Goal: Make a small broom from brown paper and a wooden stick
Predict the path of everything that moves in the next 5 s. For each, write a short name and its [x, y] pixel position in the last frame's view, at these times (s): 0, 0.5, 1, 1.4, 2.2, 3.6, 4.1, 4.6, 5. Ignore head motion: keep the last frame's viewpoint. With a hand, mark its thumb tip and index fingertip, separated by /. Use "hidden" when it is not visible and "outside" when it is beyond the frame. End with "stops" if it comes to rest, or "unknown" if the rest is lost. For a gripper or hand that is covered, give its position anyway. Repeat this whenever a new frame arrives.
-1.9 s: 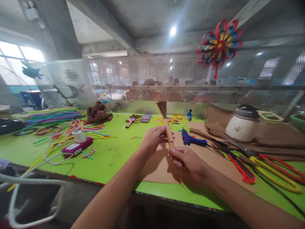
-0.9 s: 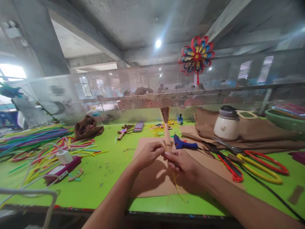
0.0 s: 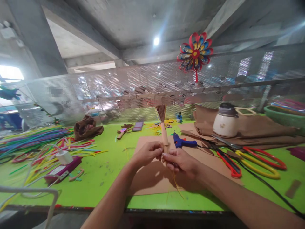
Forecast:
small brown paper broom with yellow string: [164, 134] [161, 135] [162, 135] [154, 138] [149, 137] [155, 142] [151, 142] [151, 143] [150, 138]
left hand: [165, 151]/[164, 156] [159, 154]/[161, 157] [151, 137]/[158, 135] [158, 137]/[160, 134] [151, 134]/[154, 133] [157, 140]/[156, 148] [153, 141]/[150, 144] [154, 143]/[151, 146] [152, 139]/[149, 146]
right hand: [163, 155]/[163, 163] [163, 155]/[162, 163] [161, 153]/[162, 163] [158, 159]/[160, 168] [156, 171]/[156, 173] unknown

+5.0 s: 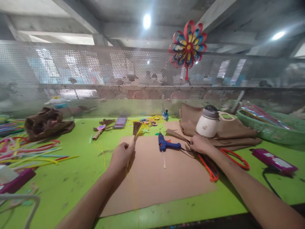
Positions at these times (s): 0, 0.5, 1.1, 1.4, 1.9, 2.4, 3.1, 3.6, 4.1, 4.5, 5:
small brown paper broom with yellow string: [132, 142] [131, 139] [137, 138] [138, 138] [143, 142] [145, 145] [140, 144] [141, 143] [141, 144] stops
fringed brown paper piece: hidden [171, 154] [172, 150] [172, 150] [160, 145] [151, 151] [147, 145] [147, 145] [147, 146] [147, 148] [148, 148]
fringed brown paper piece: hidden hidden hidden hidden hidden hidden hidden [188, 146] [184, 143] [158, 155] [154, 152]
left hand: [135, 144]/[131, 151] [135, 140]/[132, 144] [136, 147]/[140, 145] [138, 147]/[142, 145] [148, 155]/[148, 150] [153, 159]/[152, 156] [148, 157]/[145, 155] [149, 156]/[147, 156] [149, 157]/[146, 155] [150, 159]/[149, 154] [151, 159]/[151, 153]
right hand: [192, 146]/[193, 149] [179, 155]/[181, 159] [175, 155]/[178, 159] [175, 154]/[178, 160] [160, 152]/[163, 157] [150, 152]/[152, 157] [168, 144]/[167, 141] [189, 141]/[192, 146] [186, 139]/[187, 144] [163, 148]/[165, 154] [160, 148]/[162, 153]

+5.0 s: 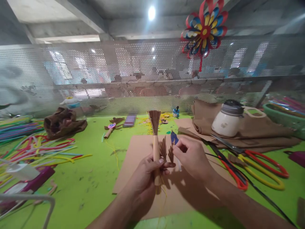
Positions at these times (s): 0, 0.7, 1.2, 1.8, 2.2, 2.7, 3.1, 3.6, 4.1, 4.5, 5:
small brown paper broom with yellow string: [156, 146] [156, 147] [156, 147] [156, 148] [146, 144] [145, 142] [148, 142] [157, 144] [153, 140] [157, 142] [158, 144]
fringed brown paper piece: [163, 148] [163, 148] [164, 149] [164, 150] [160, 148] [157, 145] [162, 146] [174, 146] [172, 153] [169, 156] [168, 157]
fringed brown paper piece: [171, 153] [168, 154] [167, 151] [166, 152] [169, 149] [168, 162] [169, 164] stops
left hand: [167, 161]/[167, 154] [167, 162]/[166, 157] [168, 161]/[165, 157] [167, 162]/[165, 158] [159, 155]/[155, 154] [158, 152]/[153, 151] [161, 153]/[158, 152] [168, 160]/[166, 156] [161, 152]/[160, 150] [166, 156]/[164, 158] [170, 157]/[170, 162]
right hand: [176, 148]/[180, 155] [173, 148]/[176, 155] [168, 158]/[163, 156] [165, 160]/[166, 163] [173, 158]/[177, 164] [171, 159]/[179, 169] [181, 143]/[187, 152] [172, 149]/[173, 155] [173, 148]/[173, 150] [171, 151]/[171, 155] [169, 151]/[168, 154]

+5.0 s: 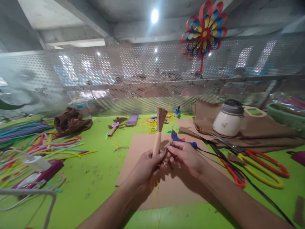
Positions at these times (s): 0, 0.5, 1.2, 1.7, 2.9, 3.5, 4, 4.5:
small brown paper broom with yellow string: [157, 141] [159, 141] [155, 141] [151, 141] [157, 139] stops
fringed brown paper piece: [166, 153] [166, 150] [161, 143] [156, 142] hidden hidden hidden hidden
blue hot glue gun: [177, 139] [177, 139] [177, 139] [175, 142] [174, 152] stops
left hand: [168, 153]/[169, 157] [169, 156]/[169, 155] [164, 154]/[162, 156] [159, 152]/[158, 155] [156, 156]/[156, 156] [157, 154]/[157, 158] [153, 158]/[155, 159] [155, 156]/[156, 160]
right hand: [167, 148]/[166, 151] [167, 147]/[168, 153] [183, 133]/[180, 136] [185, 148]/[177, 141] [175, 160]/[172, 161] stops

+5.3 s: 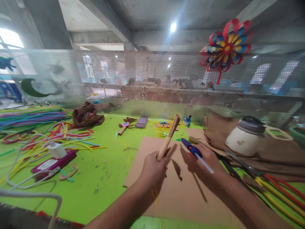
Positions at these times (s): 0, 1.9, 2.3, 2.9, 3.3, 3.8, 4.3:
small brown paper broom with yellow string: [166, 142] [177, 146] [178, 146] [179, 146] [179, 147] stops
blue hot glue gun: [192, 148] [190, 155] stops
left hand: [169, 158]/[169, 158] [173, 162]/[174, 166] unknown
right hand: [193, 153]/[189, 148] [184, 153]/[182, 155] stops

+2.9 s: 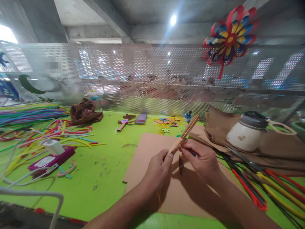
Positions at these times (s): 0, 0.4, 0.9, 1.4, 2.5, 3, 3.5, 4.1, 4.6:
fringed brown paper piece: [180, 146] [181, 145] [181, 145] [181, 146] [176, 148] [173, 142] [170, 141] [169, 138] [174, 139]
left hand: [173, 154]/[176, 159] [173, 154]/[176, 160] [175, 155]/[175, 161] [175, 155]/[174, 162] [174, 155]/[170, 165] [172, 154]/[170, 162] [168, 152]/[174, 155] [171, 157]/[175, 156] [181, 163]/[182, 163]
right hand: [183, 149]/[179, 150] [183, 149]/[180, 150] [183, 149]/[180, 151] [183, 149]/[180, 152] [184, 149]/[182, 150] [187, 148]/[185, 152] [186, 149]/[185, 152] [186, 147]/[184, 152] [188, 143]/[182, 142]

